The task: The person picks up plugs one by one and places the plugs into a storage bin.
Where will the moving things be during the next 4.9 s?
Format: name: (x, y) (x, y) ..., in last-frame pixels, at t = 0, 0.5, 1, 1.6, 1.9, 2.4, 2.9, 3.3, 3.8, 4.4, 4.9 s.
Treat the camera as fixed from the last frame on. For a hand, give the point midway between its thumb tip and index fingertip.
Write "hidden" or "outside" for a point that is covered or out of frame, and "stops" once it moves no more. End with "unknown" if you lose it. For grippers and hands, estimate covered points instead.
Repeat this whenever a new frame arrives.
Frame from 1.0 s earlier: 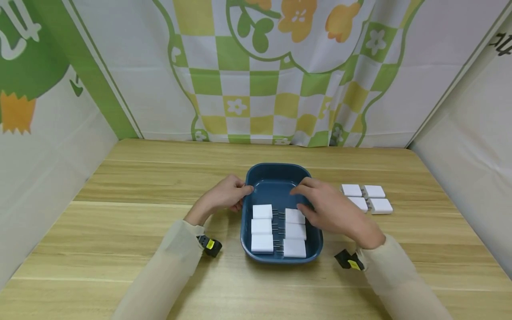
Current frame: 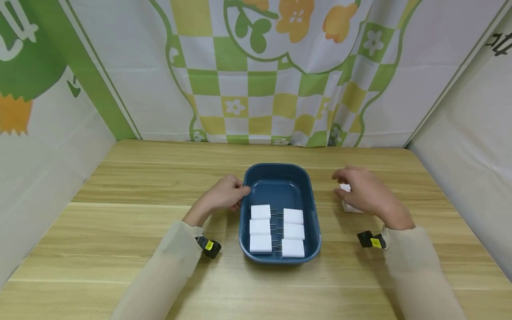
white plug adapter: (353, 206) (353, 206) (352, 204) (352, 203) (352, 204) (351, 204) (351, 204) (350, 202) (349, 200) (346, 197) (344, 193)
right hand: (325, 184) (336, 194) (339, 202) (339, 204) (340, 205) (339, 205) (339, 206) (339, 206) (337, 202) (335, 199) (331, 195)

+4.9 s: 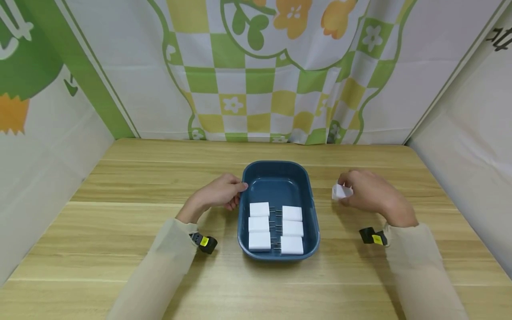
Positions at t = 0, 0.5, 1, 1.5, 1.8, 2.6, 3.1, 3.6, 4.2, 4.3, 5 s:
white plug adapter: (342, 191) (339, 187) (335, 185) (331, 185) (328, 185) (306, 184) (295, 186) (284, 183) (272, 187) (271, 187) (265, 188)
right hand: (330, 193) (327, 188) (323, 186) (319, 186) (315, 186) (295, 186) (283, 187) (272, 185) (260, 187) (259, 187) (255, 189)

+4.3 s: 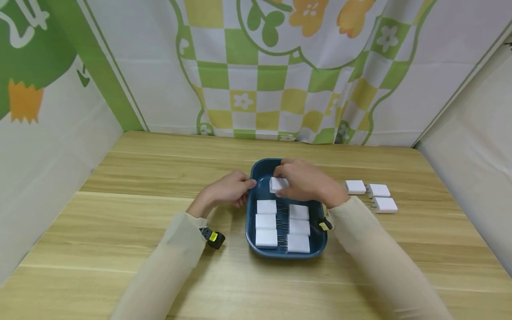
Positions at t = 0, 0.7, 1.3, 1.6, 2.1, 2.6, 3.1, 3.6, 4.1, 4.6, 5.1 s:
white plug adapter: (279, 185) (273, 186) (275, 189) (274, 190) (276, 191) (276, 190) (272, 191) (266, 194) stops
right hand: (267, 185) (263, 187) (265, 189) (266, 190) (267, 191) (267, 188) (262, 187) (257, 191) (257, 193) (260, 187) (267, 183)

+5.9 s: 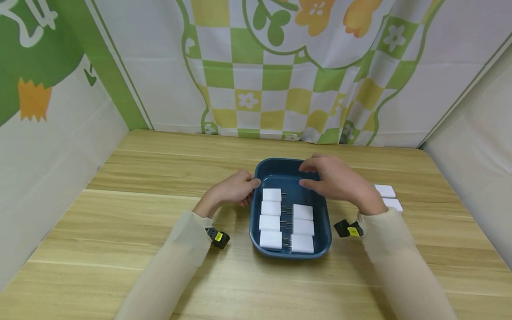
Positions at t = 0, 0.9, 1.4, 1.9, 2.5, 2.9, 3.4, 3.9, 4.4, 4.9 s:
right hand: (293, 177) (322, 179) (336, 179) (342, 182) (344, 185) stops

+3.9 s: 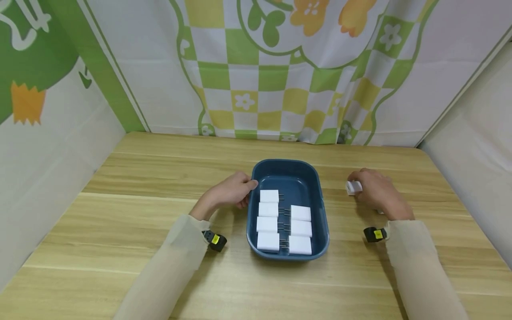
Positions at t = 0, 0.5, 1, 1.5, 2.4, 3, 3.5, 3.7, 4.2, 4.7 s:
white plug adapter: (354, 188) (355, 188) (354, 187) (354, 188) (353, 186) (351, 181) (348, 177) (347, 176) (345, 176) (342, 174)
right hand: (343, 187) (343, 187) (343, 186) (344, 187) (342, 183) (340, 179) (336, 175) (334, 175) (332, 174) (329, 173)

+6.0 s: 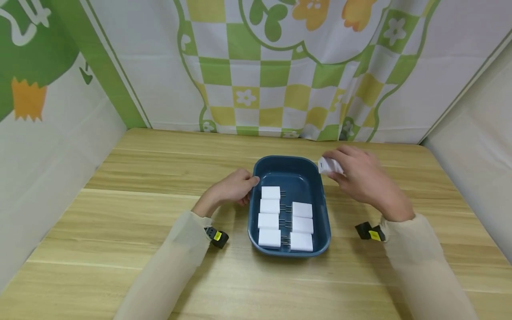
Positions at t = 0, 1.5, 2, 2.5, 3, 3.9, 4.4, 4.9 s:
white plug adapter: (330, 166) (285, 167) (277, 171) (273, 176) stops
right hand: (317, 166) (275, 168) (266, 172) (262, 176) (261, 177) stops

